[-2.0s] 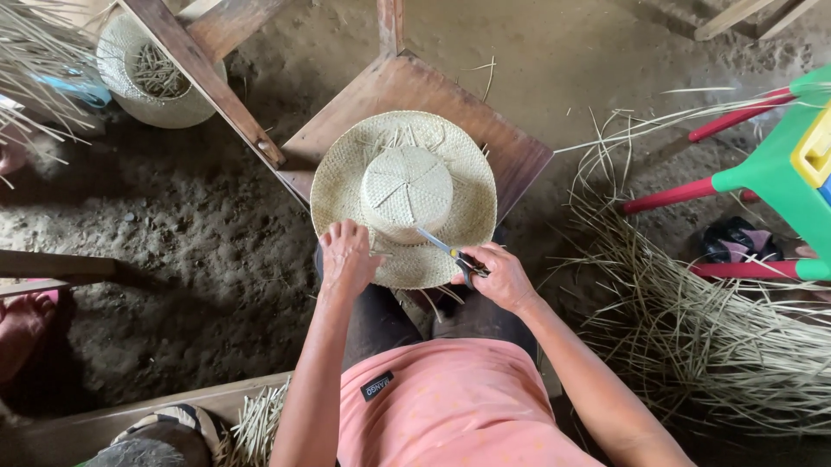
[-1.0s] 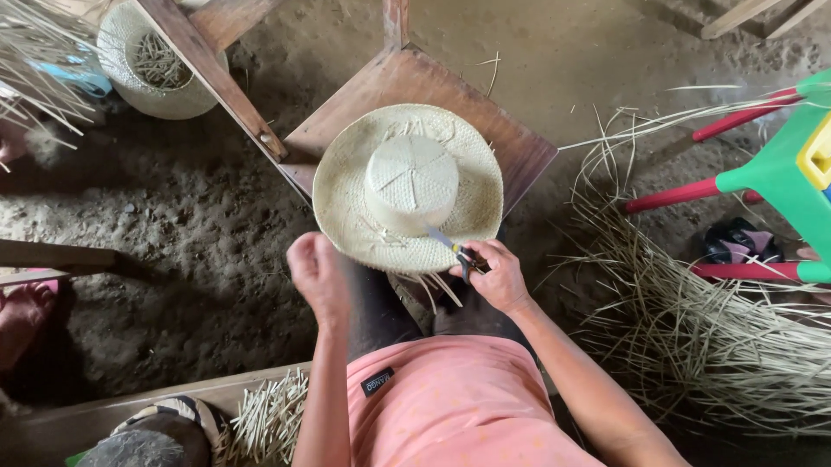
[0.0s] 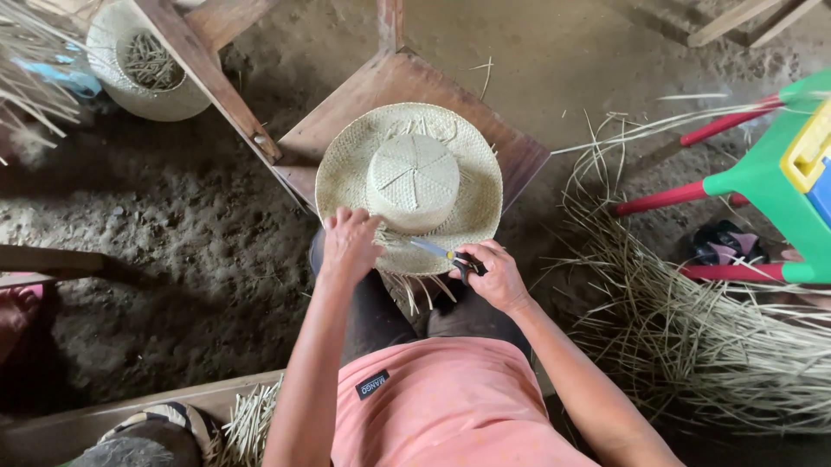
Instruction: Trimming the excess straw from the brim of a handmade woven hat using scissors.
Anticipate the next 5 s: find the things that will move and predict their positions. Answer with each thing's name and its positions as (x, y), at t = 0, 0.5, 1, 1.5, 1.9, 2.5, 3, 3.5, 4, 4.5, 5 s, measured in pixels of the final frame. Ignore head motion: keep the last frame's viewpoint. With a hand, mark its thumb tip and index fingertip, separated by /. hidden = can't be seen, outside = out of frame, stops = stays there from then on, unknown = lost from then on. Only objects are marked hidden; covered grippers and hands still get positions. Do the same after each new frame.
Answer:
black-handled scissors: (452, 256) (451, 258) (450, 257) (450, 257) (452, 258) (454, 256) (451, 254) (455, 257) (453, 254) (461, 268) (433, 287)
small bunch of straw clippings: (386, 236) (385, 239) (383, 231) (386, 228) (379, 220) (308, 225) (245, 410) hidden hidden hidden hidden
left hand: (380, 251)/(380, 223) (383, 253)/(384, 232) (386, 244)/(384, 239) (381, 240)/(381, 235) (372, 233)/(380, 225) (313, 232)/(321, 232) (252, 414)/(260, 410) (331, 269)/(332, 254) (407, 283)/(399, 265) (389, 275)/(398, 279) (375, 274)/(389, 283)
right hand: (448, 271)/(459, 250) (454, 273)/(460, 253) (457, 272)/(461, 251) (458, 272)/(461, 252) (460, 270)/(463, 251) (460, 270)/(461, 250) (456, 272)/(458, 249) (457, 273)/(461, 251) (447, 270)/(460, 250) (469, 305)/(467, 273) (453, 323)/(465, 305)

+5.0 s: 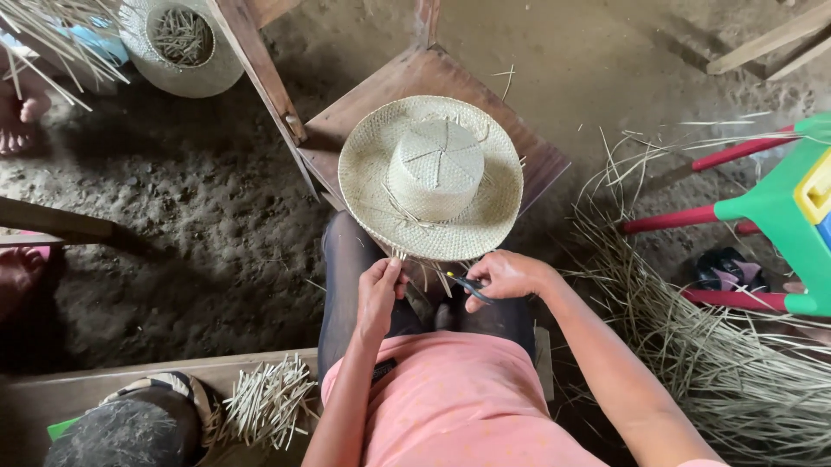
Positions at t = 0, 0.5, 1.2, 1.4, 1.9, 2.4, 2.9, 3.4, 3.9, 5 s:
woven straw hat: (431, 178) (428, 179) (428, 179) (428, 180) (427, 179) (422, 183) stops
black-handled scissors: (452, 276) (436, 270) (436, 270) (455, 269) (460, 244) (445, 247) (452, 286) (433, 277) (430, 278) (463, 284)
left hand: (395, 259)/(407, 269) (398, 265)/(409, 272) (397, 269)/(406, 276) (385, 260)/(390, 266) (392, 272)/(395, 276) (395, 272)/(398, 277) (391, 268)/(403, 278) (393, 270)/(406, 282) (389, 271)/(401, 281) (403, 241)/(403, 243)
right hand: (468, 313)/(481, 297) (449, 306)/(457, 292) (450, 301)/(453, 291) (464, 301)/(462, 288) (460, 268)/(466, 243) (444, 272)/(450, 246) (467, 327)/(471, 314) (451, 316)/(450, 304) (446, 317)/(448, 305) (479, 318)/(472, 290)

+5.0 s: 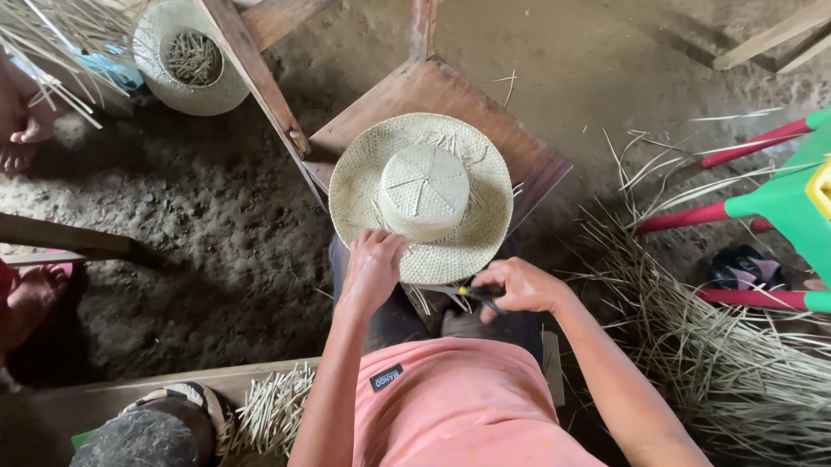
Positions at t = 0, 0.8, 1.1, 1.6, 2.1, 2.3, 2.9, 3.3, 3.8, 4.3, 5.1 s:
black-handled scissors: (465, 291) (460, 261) (460, 258) (467, 297) (461, 287) (462, 289) (463, 290) (448, 283) (442, 283) (439, 284) (442, 290)
left hand: (404, 249)/(405, 252) (413, 275)/(407, 257) (420, 273)/(425, 274) (405, 278)/(412, 284) (407, 282)/(414, 286) (410, 283)/(416, 290) stops
right hand: (481, 324)/(474, 295) (456, 276)/(462, 259) (456, 272)/(463, 257) (490, 336)/(493, 315) (482, 322)/(479, 308) (484, 323)/(482, 310) (486, 324)/(480, 311) (468, 316)/(464, 304) (458, 319)/(457, 305) (458, 321)/(455, 308) (461, 324)/(460, 312)

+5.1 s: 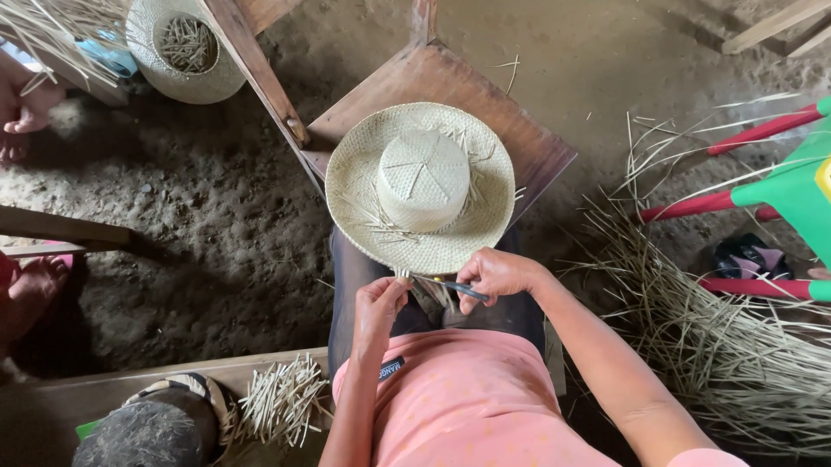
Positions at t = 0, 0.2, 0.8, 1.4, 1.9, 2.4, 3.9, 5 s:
black-handled scissors: (443, 282) (462, 277) (471, 255) (458, 253) (460, 293) (452, 280) (445, 281) (465, 253)
left hand: (405, 278)/(412, 285) (382, 275)/(385, 283) (366, 270)/(358, 263) (413, 280)/(413, 280) (395, 277)/(404, 283) (408, 279)/(417, 288) (409, 280)/(417, 285) (382, 267)/(394, 266)
right hand: (462, 315)/(461, 303) (481, 311)/(475, 293) (460, 270)/(467, 253) (458, 272)/(463, 251) (486, 333)/(490, 309) (473, 317)/(469, 302) (462, 317)/(462, 304) (457, 272)/(465, 254)

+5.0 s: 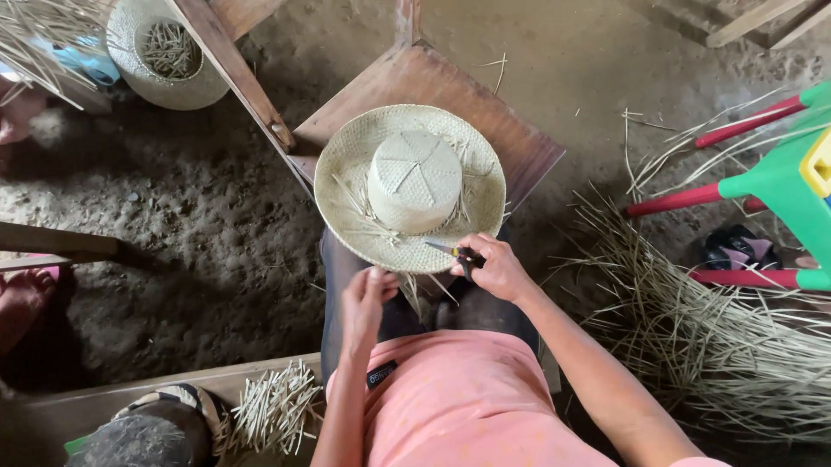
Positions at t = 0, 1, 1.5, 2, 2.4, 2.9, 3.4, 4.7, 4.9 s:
black-handled scissors: (457, 253) (454, 244) (444, 250) (457, 288) (445, 281) (438, 281) (456, 282) stops
left hand: (374, 270)/(386, 268) (424, 281)/(422, 282) (400, 274)/(408, 277) (397, 277)/(406, 283) (400, 278)/(409, 285) (399, 281)/(406, 289) (384, 243)/(377, 228) (405, 278)/(412, 278) (404, 277)/(412, 281)
right hand: (449, 273)/(457, 254) (446, 269)/(451, 252) (446, 276)/(449, 253) (482, 327)/(486, 306) (467, 316)/(466, 298) (455, 317)/(455, 302) (479, 317)/(473, 293) (486, 329)/(490, 303) (483, 324)/(488, 303)

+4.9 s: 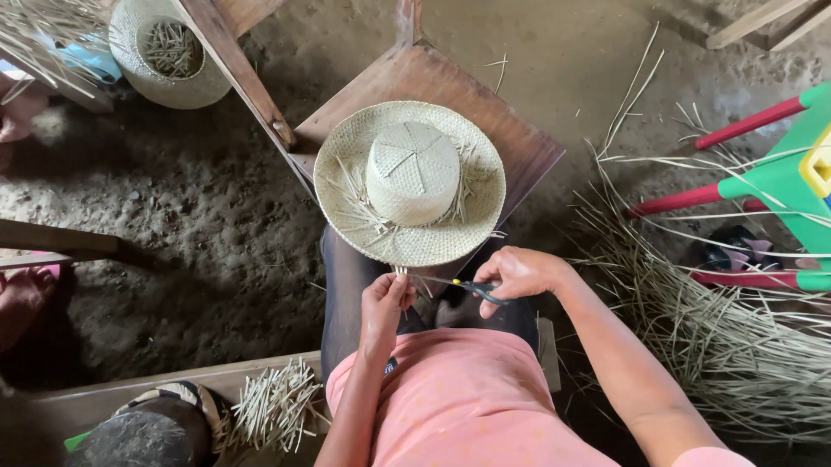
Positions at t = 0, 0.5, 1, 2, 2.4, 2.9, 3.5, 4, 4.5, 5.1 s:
black-handled scissors: (458, 283) (459, 280) (441, 276) (465, 253) (455, 246) (451, 243) (461, 284) (441, 275) (436, 278) (462, 262)
left hand: (403, 275)/(411, 279) (401, 275)/(410, 280) (404, 276)/(412, 282) (396, 244)/(394, 245) (391, 290)/(391, 283) (409, 273)/(414, 273) (399, 278)/(406, 282) (403, 279)/(409, 284) (403, 279)/(410, 285) (393, 233)/(380, 222)
right hand: (481, 321)/(486, 301) (484, 314)/(483, 298) (462, 309)/(460, 293) (466, 283)/(466, 257) (451, 264)/(456, 244) (445, 262)/(452, 243) (484, 323)/(492, 299) (463, 315)/(469, 291) (456, 313)/(461, 294) (474, 291)/(469, 261)

